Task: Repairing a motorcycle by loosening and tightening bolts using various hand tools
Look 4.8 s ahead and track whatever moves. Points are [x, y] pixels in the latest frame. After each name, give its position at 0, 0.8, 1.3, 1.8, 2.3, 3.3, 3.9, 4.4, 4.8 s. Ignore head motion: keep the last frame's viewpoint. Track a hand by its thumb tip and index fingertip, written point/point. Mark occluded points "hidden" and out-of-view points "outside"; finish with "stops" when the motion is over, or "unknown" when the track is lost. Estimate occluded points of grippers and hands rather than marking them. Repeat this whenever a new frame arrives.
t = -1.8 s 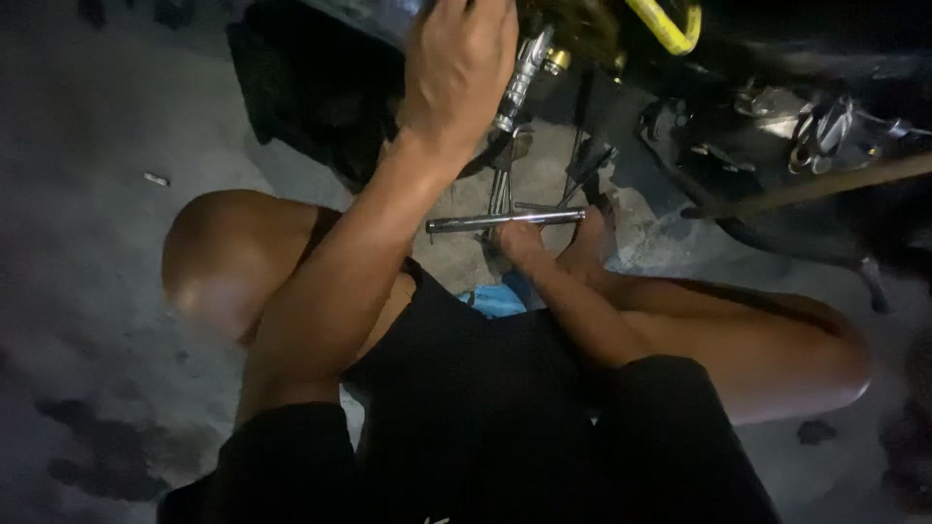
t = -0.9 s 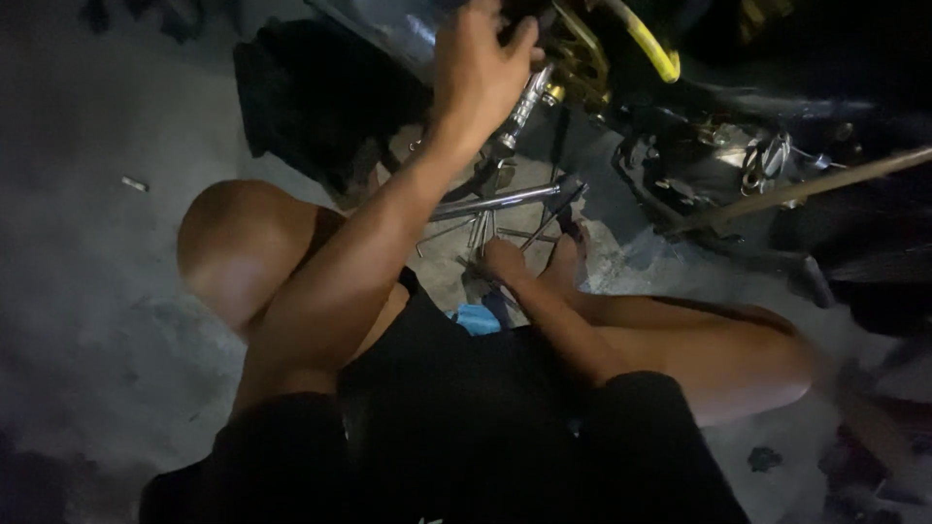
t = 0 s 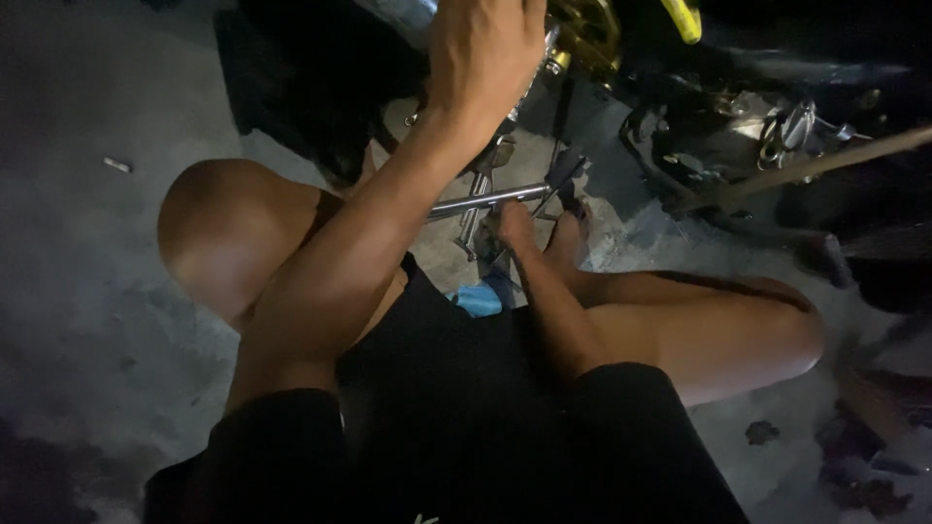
short offset ring wrench: hidden [499, 163] hidden hidden hidden [556, 76] [579, 58] [575, 59] [579, 101]
left hand: outside [546, 3]/[538, 2] [567, 39]/[528, 35] [551, 20]/[525, 13] [550, 19]/[501, 11] [515, 56]/[520, 24] [534, 42]/[529, 27] [530, 42]/[531, 31] [500, 17]/[522, 34]
right hand: [506, 219]/[506, 215] [482, 186]/[500, 167] [449, 169]/[449, 137] [449, 166]/[445, 132] [475, 170]/[469, 131] [571, 116]/[565, 87] [593, 86]/[599, 54] [587, 94]/[597, 54] [582, 121]/[580, 99]

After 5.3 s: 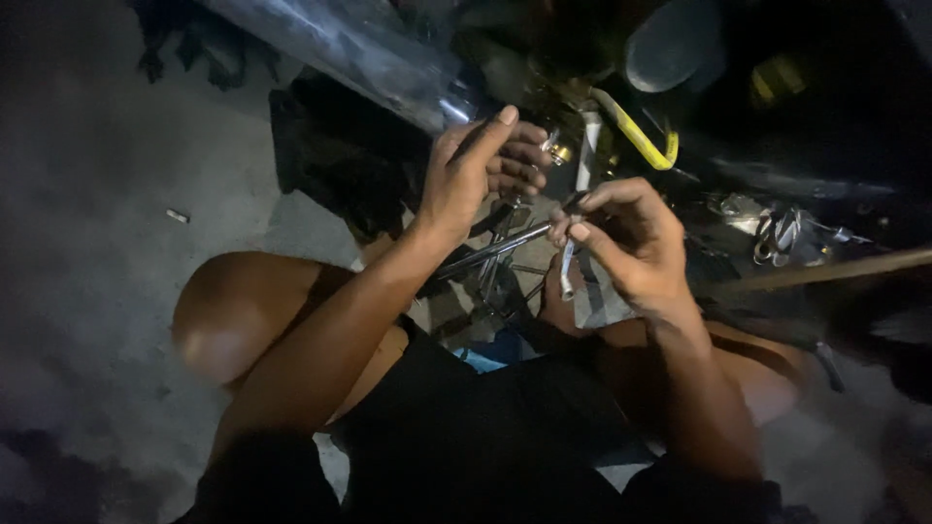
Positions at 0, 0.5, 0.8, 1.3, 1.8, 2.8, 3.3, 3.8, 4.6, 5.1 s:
short offset ring wrench: [578, 204] [556, 194] [592, 200] [560, 185] [560, 164] [566, 159] [566, 223] [484, 254] hidden hidden
long offset ring wrench: hidden hidden hidden hidden hidden hidden hidden hidden [489, 275] [530, 282]
left hand: [507, 108]/[536, 137] [514, 129]/[527, 135] [517, 134]/[532, 137] [536, 151]/[536, 137] [523, 128]/[522, 115] [518, 117]/[524, 112] [521, 121]/[527, 113] [498, 114]/[497, 102] [511, 119]/[519, 127] [518, 115]/[521, 105]
right hand: [563, 233]/[577, 208] [568, 217]/[587, 176] [577, 207]/[576, 194] [567, 215]/[569, 166] [565, 195]/[574, 150] [578, 196]/[572, 150] [581, 253]/[575, 225] [473, 277]/[481, 279] [479, 285]/[504, 265] [524, 272]/[509, 274]

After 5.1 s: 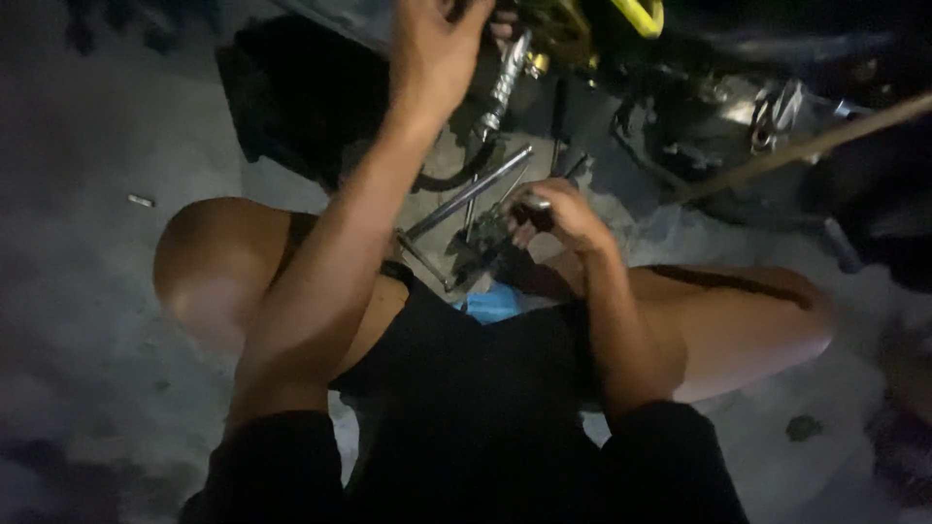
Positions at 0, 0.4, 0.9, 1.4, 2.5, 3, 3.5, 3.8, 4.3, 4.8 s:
long offset ring wrench: [533, 207] [616, 69] [632, 116] [548, 65] [552, 46] [561, 52] [526, 43] [543, 46] [566, 43] [597, 33]
left hand: outside outside/[513, 11] [516, 64]/[509, 91] outside outside outside outside outside outside outside
right hand: [526, 196]/[510, 203] [614, 63]/[590, 103] [599, 110]/[576, 97] [581, 133]/[586, 71] [579, 93]/[582, 76] [586, 124]/[593, 66] [537, 113]/[541, 53] [563, 99]/[567, 70] [617, 73]/[598, 52] [772, 27]/outside

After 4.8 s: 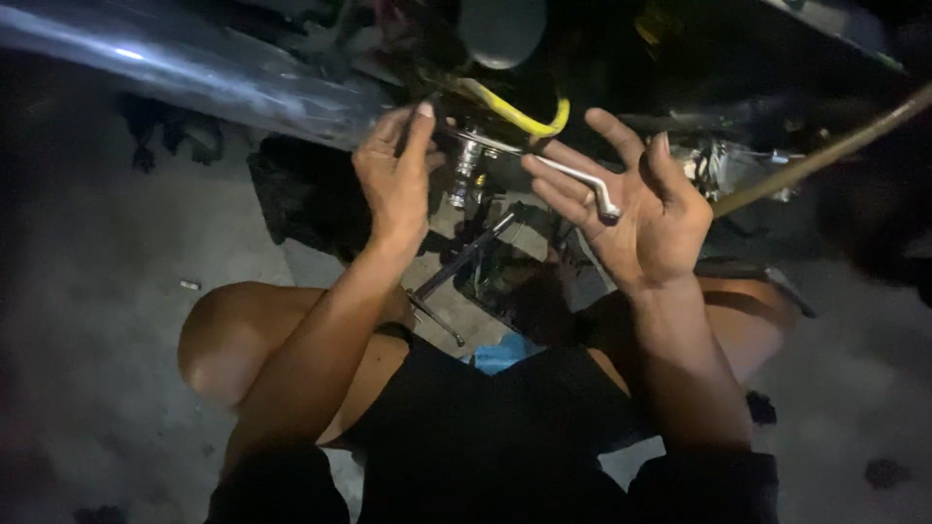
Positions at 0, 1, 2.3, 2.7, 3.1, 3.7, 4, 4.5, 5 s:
long offset ring wrench: [529, 157] [526, 163] [500, 170] [519, 174] [529, 165] [488, 174] [502, 176] [517, 162] [494, 174]
left hand: [426, 115]/[432, 115] [435, 123]/[441, 116] [438, 116]/[434, 112] [444, 110]/[454, 109] [445, 115]/[448, 105] [463, 128]/[450, 114] [446, 115]/[451, 108] [440, 111]/[451, 107] [451, 121]/[445, 114]
right hand: [658, 145]/[594, 120] [568, 187]/[565, 166] [532, 216]/[535, 185] [555, 209]/[551, 179] [578, 215]/[574, 182] [530, 224]/[528, 201] [534, 221]/[530, 191] [550, 201]/[551, 183] [533, 205]/[528, 174]

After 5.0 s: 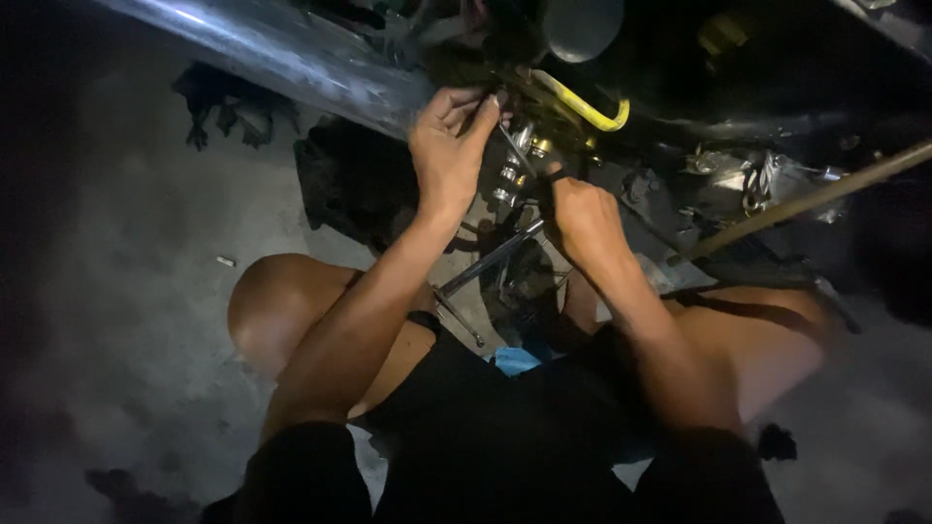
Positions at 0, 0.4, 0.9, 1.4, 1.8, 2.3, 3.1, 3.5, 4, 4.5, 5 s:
long offset ring wrench: [529, 166] [535, 164] [558, 169] [549, 161] [523, 170] [543, 167] [530, 168] [530, 175] [550, 166] [561, 164] [549, 152]
right hand: [562, 201]/[560, 171] [562, 215]/[567, 176] [572, 232]/[585, 187] [583, 203]/[585, 183] [547, 225]/[552, 188] [578, 227]/[575, 185] [561, 213]/[559, 171] [552, 222]/[558, 199] [583, 207]/[582, 180] [595, 194]/[601, 179] [601, 190]/[599, 170]

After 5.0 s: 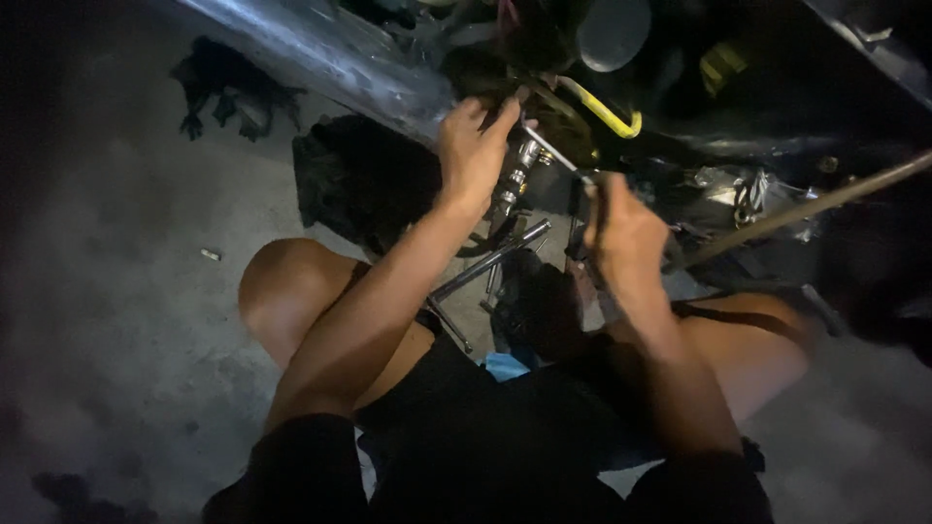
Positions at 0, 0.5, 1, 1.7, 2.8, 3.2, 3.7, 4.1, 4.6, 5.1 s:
long offset ring wrench: [561, 159] [540, 171] [584, 160] [532, 159] [589, 172] [596, 166] [546, 173] [590, 184] [585, 171] [580, 167]
left hand: [512, 109]/[513, 113] [515, 111]/[508, 106] [512, 106]/[519, 109] [511, 121]/[504, 112] [516, 108]/[521, 102] [512, 105]/[512, 103] [526, 122]/[521, 113] [522, 111]/[517, 111] [509, 108]/[512, 102] [523, 111]/[523, 106]
right hand: [606, 198]/[604, 179] [565, 223]/[572, 188] [614, 197]/[622, 179] [545, 219]/[554, 170] [611, 194]/[627, 180] [627, 179]/[644, 176] [569, 210]/[568, 185] [624, 215]/[631, 211] [608, 190]/[628, 179] [622, 204]/[626, 185]

